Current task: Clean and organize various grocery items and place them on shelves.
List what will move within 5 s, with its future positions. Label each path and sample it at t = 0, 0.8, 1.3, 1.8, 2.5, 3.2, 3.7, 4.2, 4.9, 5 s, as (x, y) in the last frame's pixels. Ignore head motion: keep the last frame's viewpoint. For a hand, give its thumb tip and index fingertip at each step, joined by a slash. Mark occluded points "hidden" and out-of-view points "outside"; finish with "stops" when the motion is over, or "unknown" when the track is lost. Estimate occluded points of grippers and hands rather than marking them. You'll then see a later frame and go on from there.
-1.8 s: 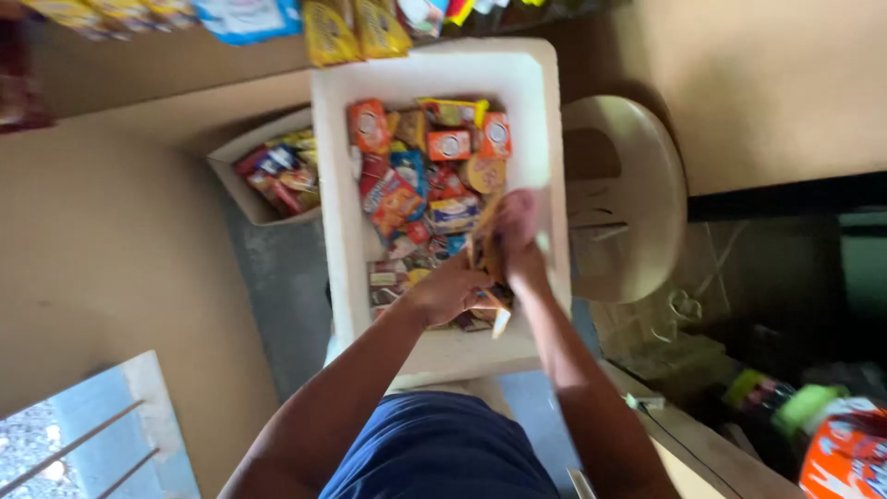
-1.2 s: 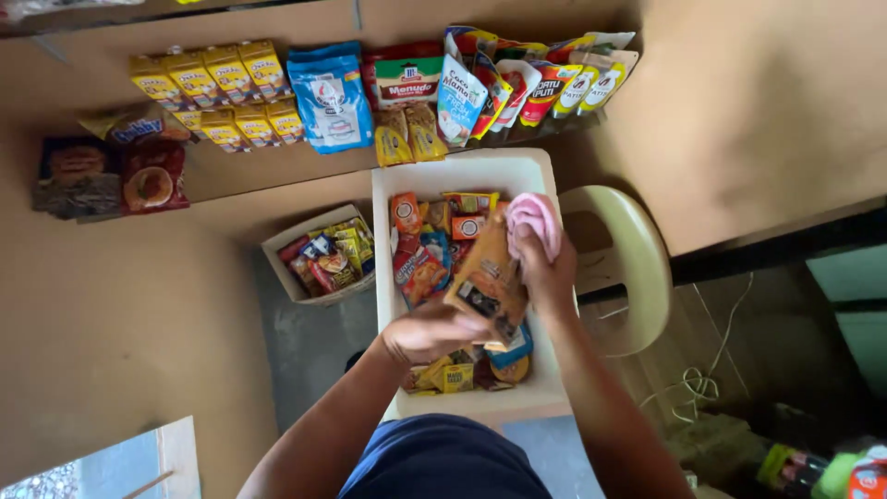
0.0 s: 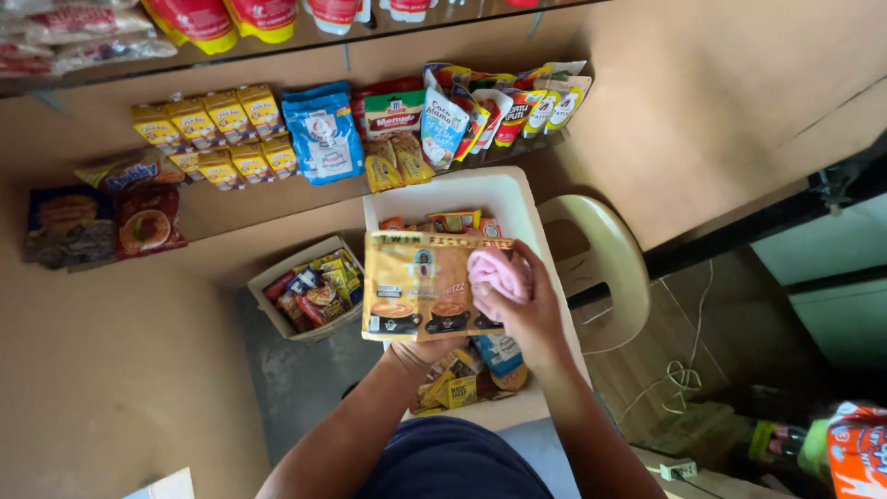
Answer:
gold twin-pack coffee sachet: (432, 286) (433, 283) (436, 294) (427, 288) (405, 266) (434, 279) (456, 209) hidden hidden hidden
pink cleaning cloth: (499, 277) (485, 252) (507, 244) (472, 271) (435, 267) (497, 315) stops
left hand: (425, 264)/(465, 252) (384, 260)/(451, 251) (375, 265)/(446, 253) (374, 269)/(434, 266) (389, 264)/(436, 259) (359, 245)/(415, 231) (392, 227)/(391, 181) unknown
right hand: (487, 285)/(513, 240) (454, 294)/(462, 257) (512, 252)/(524, 220) (443, 300)/(460, 252) (415, 313)/(436, 261) (532, 255)/(493, 253) (553, 198)/(552, 182) unknown

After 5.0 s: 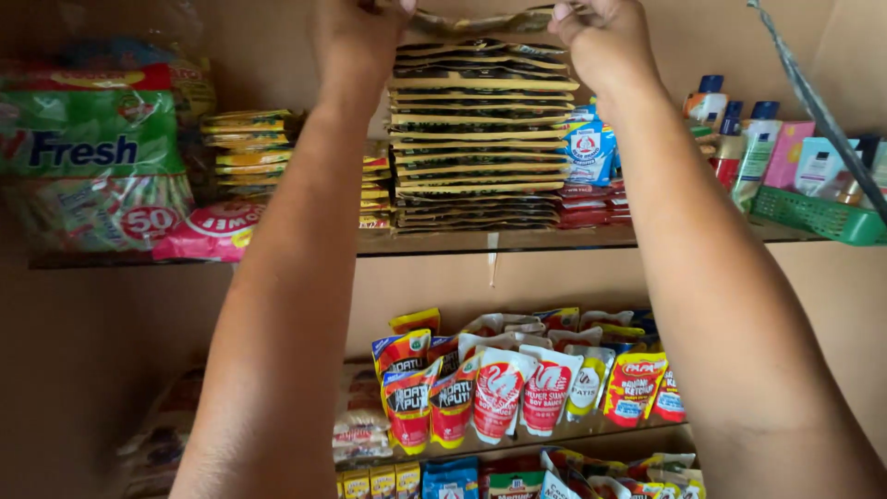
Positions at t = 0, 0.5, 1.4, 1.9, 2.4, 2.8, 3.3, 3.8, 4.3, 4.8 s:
left hand: outside/(390, 10) (419, 22)/(396, 32) (543, 369)/(514, 348) outside outside outside outside outside outside outside
right hand: (555, 11)/(553, 16) (553, 31)/(552, 32) (590, 353)/(584, 318) outside outside outside outside outside outside outside

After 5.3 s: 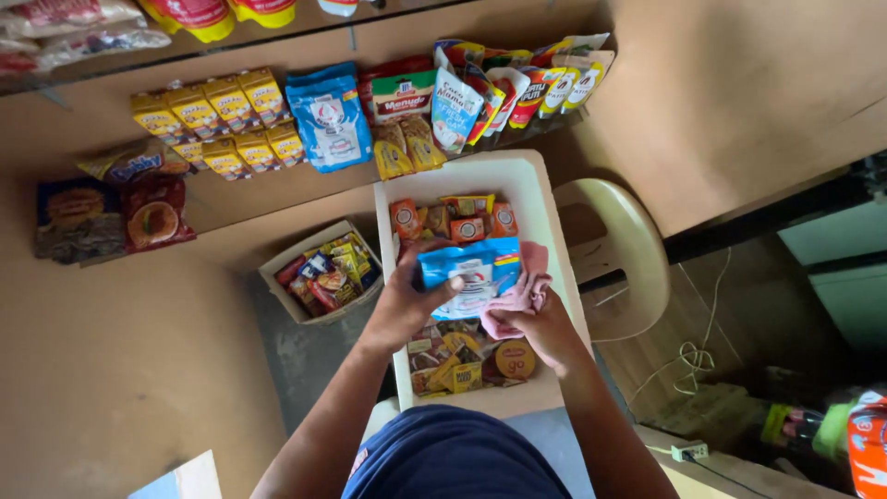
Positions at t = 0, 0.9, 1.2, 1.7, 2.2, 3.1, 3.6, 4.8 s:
pink cleaning cloth: (520, 294) (514, 356) stops
blue Bear Brand milk pouch: (470, 279) (473, 292) (472, 294) (476, 286) (471, 289) (460, 271) (363, 191) (345, 158)
left hand: (462, 283)/(449, 247) (466, 291)/(449, 268) (455, 286)/(433, 261) (453, 270)/(442, 274) (444, 273)/(438, 269) (432, 281)/(425, 274) (342, 211)/(333, 201) (335, 184)/(313, 164)
right hand: (497, 313)/(501, 298) (510, 283)/(511, 278) (499, 282)/(501, 276) (505, 270)/(507, 266) (492, 281)/(497, 280) (495, 267)/(495, 248) (394, 197)/(394, 190) (371, 158)/(373, 151)

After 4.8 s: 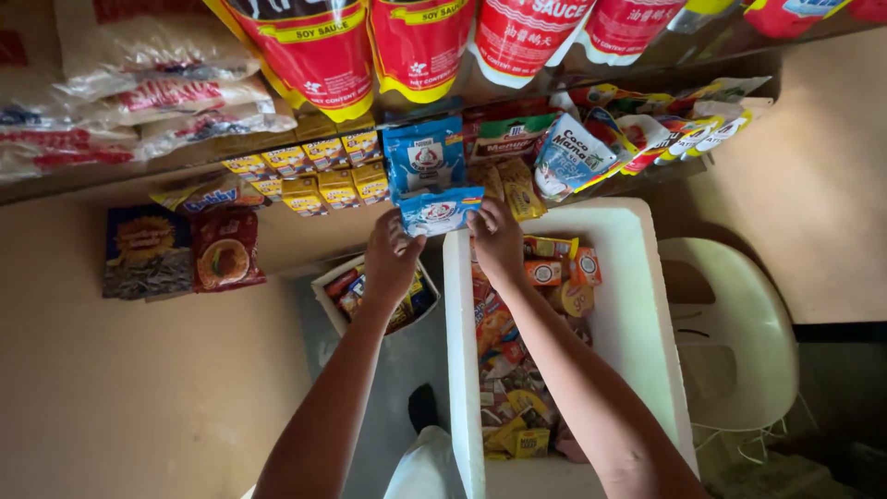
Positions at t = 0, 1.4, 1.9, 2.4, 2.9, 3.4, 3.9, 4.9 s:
pink cleaning cloth: (568, 441) (568, 441) (568, 441) (568, 441) (590, 421) (572, 372) (543, 337) (573, 332)
red Crispy Fry packet: hidden hidden hidden (499, 326) (499, 326) (493, 329) (503, 337) (536, 360)
left hand: (423, 236)/(402, 210) (435, 222)/(396, 196) (439, 210)/(400, 195) (506, 311)/(464, 283) (503, 337)/(485, 325) (495, 336)/(491, 339) (557, 347)/(564, 332) (555, 356)/(568, 343)
right hand: (468, 212)/(469, 203) (448, 212)/(461, 186) (455, 207)/(465, 184) (562, 321)/(564, 306) (593, 412)/(585, 402) (600, 365)/(586, 348) (568, 358)/(566, 320) (593, 353)/(603, 327)

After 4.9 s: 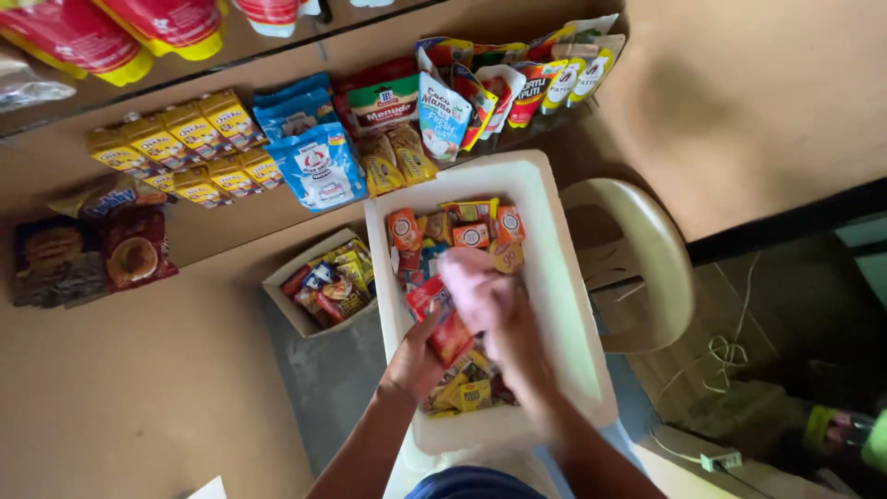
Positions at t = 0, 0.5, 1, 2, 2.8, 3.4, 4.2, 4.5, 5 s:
pink cleaning cloth: (475, 287) (452, 294) (498, 351) (498, 351) (498, 351) (498, 351) (450, 295) (479, 294) (515, 311)
red Crispy Fry packet: (441, 319) (411, 321) (436, 322) (391, 170) (391, 162) (397, 170) stops
blue Bear Brand milk pouch: (424, 262) (424, 262) (424, 262) (424, 262) (424, 262) (424, 262) (454, 322) (455, 297) (467, 301)
left hand: (440, 309)/(459, 296) (426, 326)/(453, 312) (406, 308)/(445, 301) (379, 211)/(363, 178) (388, 212)/(369, 180) (447, 309)/(441, 298) (436, 303)/(414, 296) (447, 295)/(432, 299) (459, 297)/(452, 301)
right hand: (449, 297)/(461, 272) (438, 335)/(451, 307) (515, 297)/(515, 289) (419, 170)/(428, 152) (424, 160)/(426, 151) (491, 307)/(492, 301) (460, 292)/(457, 277) (480, 287)/(478, 288) (519, 301)/(515, 297)

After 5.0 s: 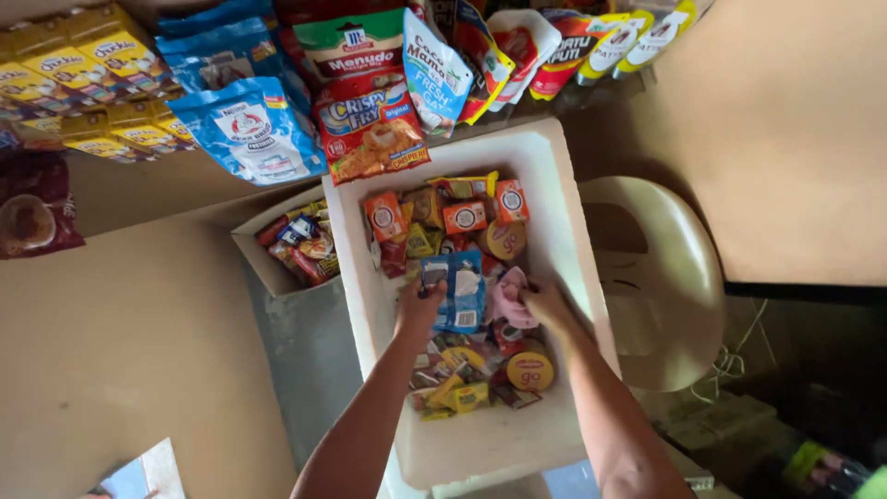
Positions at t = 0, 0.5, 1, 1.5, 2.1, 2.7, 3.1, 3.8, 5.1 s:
pink cleaning cloth: (511, 298) (511, 330) (446, 323) (476, 360) (536, 415) (544, 365) (534, 365) (493, 361) (487, 373)
blue Bear Brand milk pouch: (455, 291) (465, 320) (385, 393) (425, 460) outside outside outside outside (389, 378)
left hand: (447, 284)/(439, 285) (453, 302)/(438, 282) (399, 316)/(445, 318) (440, 337)/(487, 336) (331, 364)/(436, 324) (419, 420)/(420, 369) (441, 445)/(426, 403) (446, 408)/(437, 385) (371, 310)/(420, 290)
right hand: (517, 290)/(513, 285) (476, 316)/(476, 305) (410, 391)/(434, 346) (424, 437)/(436, 404) (501, 440)/(506, 431) (521, 410)/(534, 395) (503, 367)/(505, 368) (543, 388)/(551, 366) (443, 464)/(457, 430)

